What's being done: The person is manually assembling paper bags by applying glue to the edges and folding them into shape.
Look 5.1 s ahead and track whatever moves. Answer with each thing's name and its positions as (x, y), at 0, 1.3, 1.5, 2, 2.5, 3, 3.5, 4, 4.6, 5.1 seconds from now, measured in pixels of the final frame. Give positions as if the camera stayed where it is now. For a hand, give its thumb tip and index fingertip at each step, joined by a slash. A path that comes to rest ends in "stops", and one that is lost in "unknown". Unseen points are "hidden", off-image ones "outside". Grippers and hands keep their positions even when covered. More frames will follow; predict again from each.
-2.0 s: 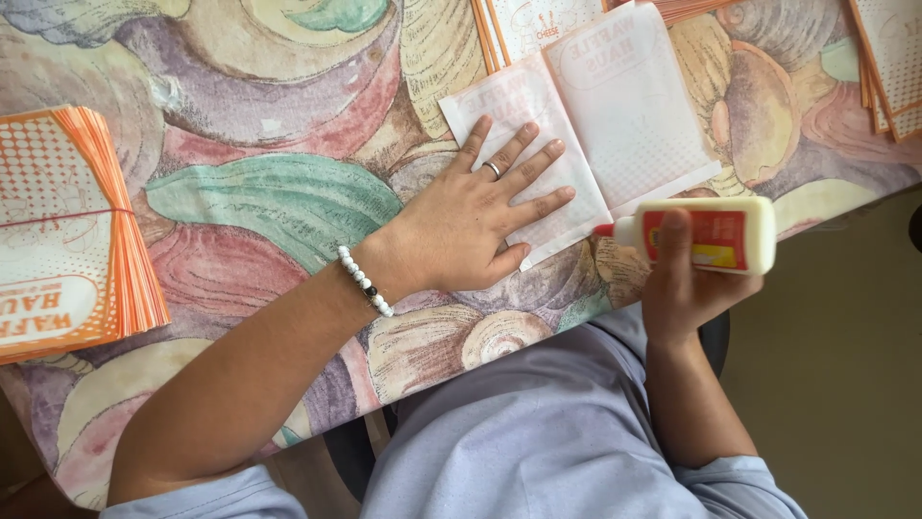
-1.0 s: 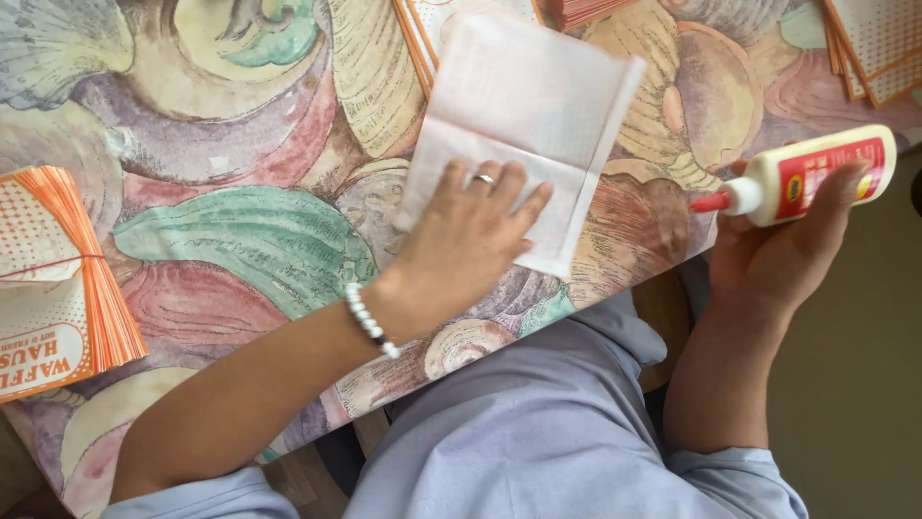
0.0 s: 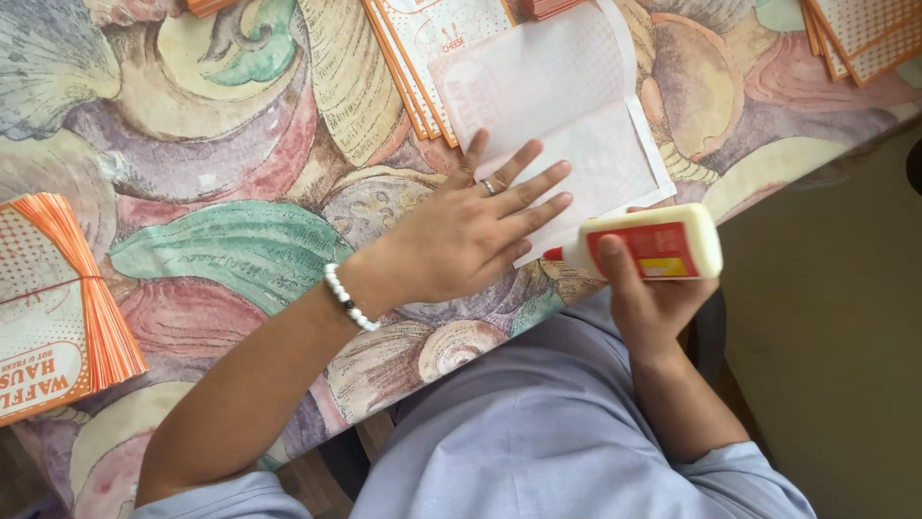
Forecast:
white glue bottle with red label and nozzle: (643, 245) (615, 260) (677, 239) (724, 220) (758, 207) (781, 198) (770, 202) (798, 178) (778, 119) (778, 119)
orange and white Waffle Haus paper bag: (555, 127) (546, 133) (547, 131) (546, 132) (546, 131) (544, 133) (544, 133) (545, 133) (540, 140) (552, 214)
left hand: (536, 249)/(574, 196) (516, 251)/(556, 195) (515, 253)/(558, 195) (514, 254)/(556, 195) (516, 253)/(557, 195) (518, 253)/(557, 195) (518, 254)/(558, 196) (518, 256)/(556, 198) (517, 240)/(554, 219) (525, 376)/(479, 309)
right hand: (607, 234)/(629, 230) (593, 240)/(617, 234) (660, 212)/(677, 219) (710, 192)/(731, 196) (747, 180)/(755, 200) (771, 172)/(781, 193) (759, 179)/(772, 197) (793, 152)/(789, 173) (692, 84)/(733, 24) (598, 161)/(606, 146)

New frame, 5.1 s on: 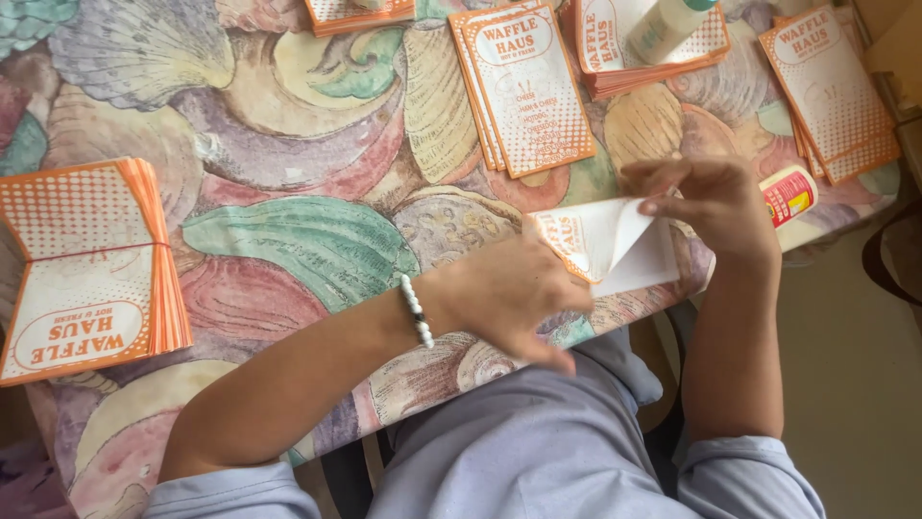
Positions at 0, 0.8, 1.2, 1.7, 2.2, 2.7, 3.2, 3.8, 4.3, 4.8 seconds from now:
orange and white Waffle Haus paper bag: (605, 248) (590, 234) (615, 198) (627, 228) (613, 221) (581, 262) (629, 221) (624, 221) (629, 208) (568, 164)
left hand: (579, 382)/(535, 321) (556, 189)/(572, 191) (561, 198)/(570, 181) (591, 198)/(598, 177) (555, 161)/(564, 143) (591, 198)/(595, 187) (568, 168)/(563, 158) (563, 168)/(559, 162) (569, 171)/(567, 165) (562, 161)/(567, 152)
right hand: (640, 212)/(648, 201) (700, 222)/(688, 98) (663, 174)/(740, 93) (665, 231)/(699, 165) (647, 252)/(713, 121) (612, 271)/(660, 170) (690, 232)/(759, 172) (708, 223)/(796, 167) (683, 207)/(741, 161) (549, 166)/(573, 165)

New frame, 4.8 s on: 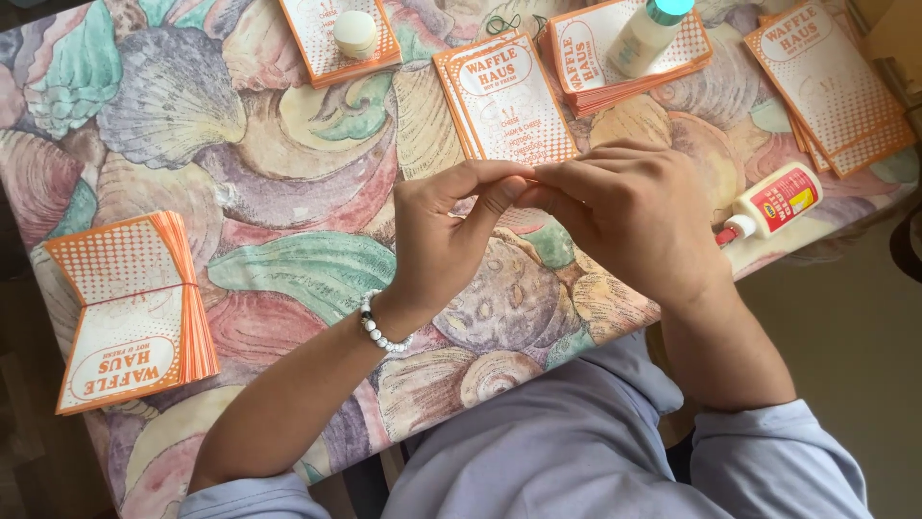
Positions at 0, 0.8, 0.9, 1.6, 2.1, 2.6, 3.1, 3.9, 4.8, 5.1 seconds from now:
white glue bottle with red label and nozzle: (777, 200) (777, 200) (777, 200) (777, 200) (777, 200) (777, 200) (777, 200) (777, 200) (747, 290) (607, 314)
orange and white Waffle Haus paper bag: (530, 185) (567, 185) (582, 182) (816, 73) (824, 91) stops
orange and white Waffle Haus paper bag: (510, 110) (510, 110) (510, 110) (515, 117) (528, 133) (548, 169) (545, 189) (571, 207) stops
left hand: (522, 182)/(531, 173) (485, 145)/(493, 140) (478, 145)/(489, 139) (512, 205)/(516, 177) (531, 254)/(527, 207) (562, 315)/(557, 247) (527, 235)/(540, 205) (540, 307)/(525, 266) (534, 314)/(584, 249) (542, 314)/(587, 249)
right hand: (516, 187)/(541, 184) (707, 248)/(687, 262) (613, 311)/(578, 277) (829, 102)/(848, 46) (791, 101)/(811, 89) (595, 223)/(614, 170) (554, 305)/(547, 266) (767, 213)/(867, 206) (720, 302)/(791, 262) (576, 310)/(594, 294)

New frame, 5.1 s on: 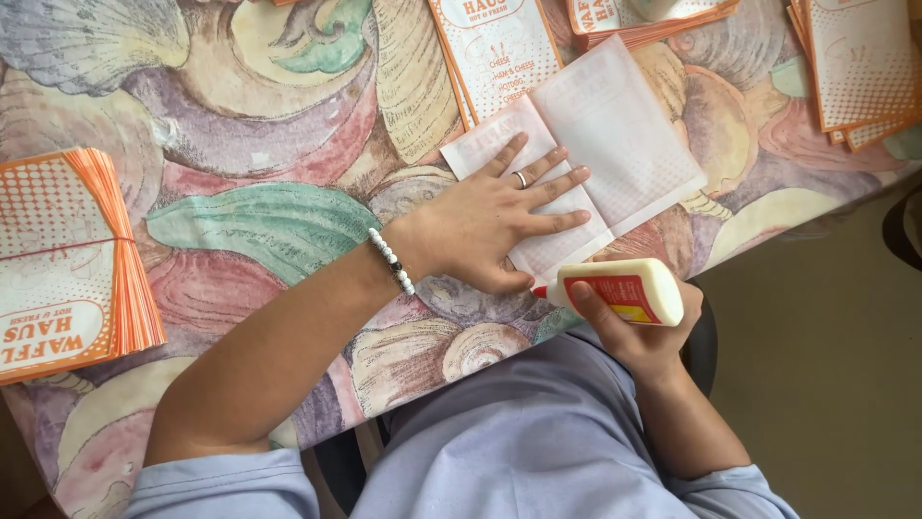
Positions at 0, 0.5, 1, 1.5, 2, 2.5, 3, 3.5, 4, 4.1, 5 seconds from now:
white glue bottle with red label and nozzle: (617, 291) (674, 263) (671, 269) (675, 264) (682, 263) (672, 271) (726, 247) (822, 240) (672, 302) (650, 304) (718, 287)
orange and white Waffle Haus paper bag: (576, 163) (574, 163) (573, 161) (572, 162) (572, 160) (572, 159) (570, 160) (558, 177) (590, 176) stops
left hand: (537, 286)/(590, 217) (529, 282)/(591, 216) (530, 281)/(591, 215) (527, 281)/(590, 215) (529, 283)/(592, 214) (527, 280)/(592, 213) (531, 285)/(585, 209) (592, 267)/(600, 195) (568, 282)/(591, 237) (565, 283)/(591, 236) (559, 290)/(594, 236)
right hand: (576, 283)/(597, 267) (642, 241)/(665, 276) (639, 249)/(665, 281) (648, 251)/(721, 272) (659, 250)/(737, 269) (646, 257)/(713, 271) (708, 223)/(733, 240) (825, 227)/(822, 224) (640, 284)/(658, 280) (614, 289)/(633, 282) (692, 268)/(765, 296)

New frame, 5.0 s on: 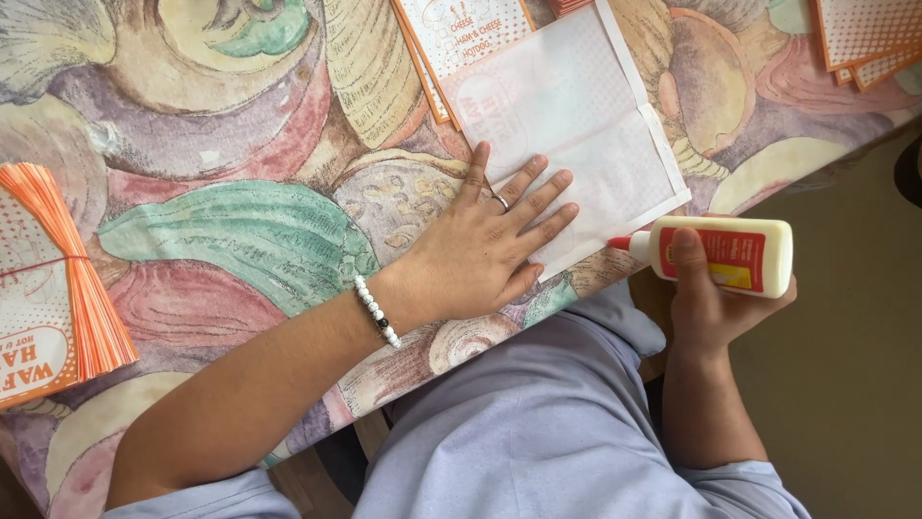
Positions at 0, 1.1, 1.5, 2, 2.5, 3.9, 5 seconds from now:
white glue bottle with red label and nozzle: (715, 254) (761, 236) (793, 222) (776, 224) (823, 104) (795, 69) (795, 69)
orange and white Waffle Haus paper bag: (565, 144) (563, 145) (563, 142) (566, 140) (562, 142) (591, 266) (582, 169)
left hand: (544, 270)/(577, 209) (544, 268)/(575, 209) (544, 269)/(578, 209) (545, 268)/(579, 208) (551, 270)/(564, 215) (530, 171)/(537, 193) (521, 179)/(506, 89)
right hand: (686, 234)/(765, 259) (741, 212)/(810, 244) (777, 197)/(833, 227) (758, 200)/(816, 230) (795, 98)/(804, 100) (593, 198)/(576, 206) (615, 143)/outside

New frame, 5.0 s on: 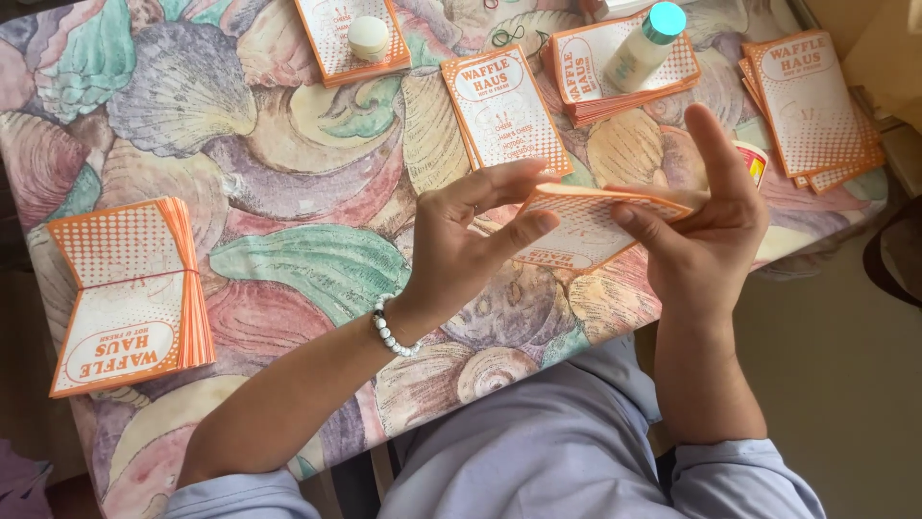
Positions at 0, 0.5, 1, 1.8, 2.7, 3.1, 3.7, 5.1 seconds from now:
orange and white Waffle Haus paper bag: (594, 223) (579, 223) (573, 237) (552, 197) (588, 220) (588, 218) (541, 215) (592, 120)
left hand: (552, 223)/(543, 167) (544, 206)/(548, 193) (547, 216)/(548, 202) (476, 157)/(483, 154) (523, 179)/(528, 171) (522, 182)/(522, 175) (531, 191)/(529, 188) (471, 135)/(484, 126)
right hand: (618, 209)/(701, 116) (611, 217)/(656, 142) (609, 204)/(617, 199) (572, 245)/(595, 177) (651, 226)/(690, 186) (662, 211)/(682, 199) (544, 201)/(603, 225) (613, 229)/(619, 165)

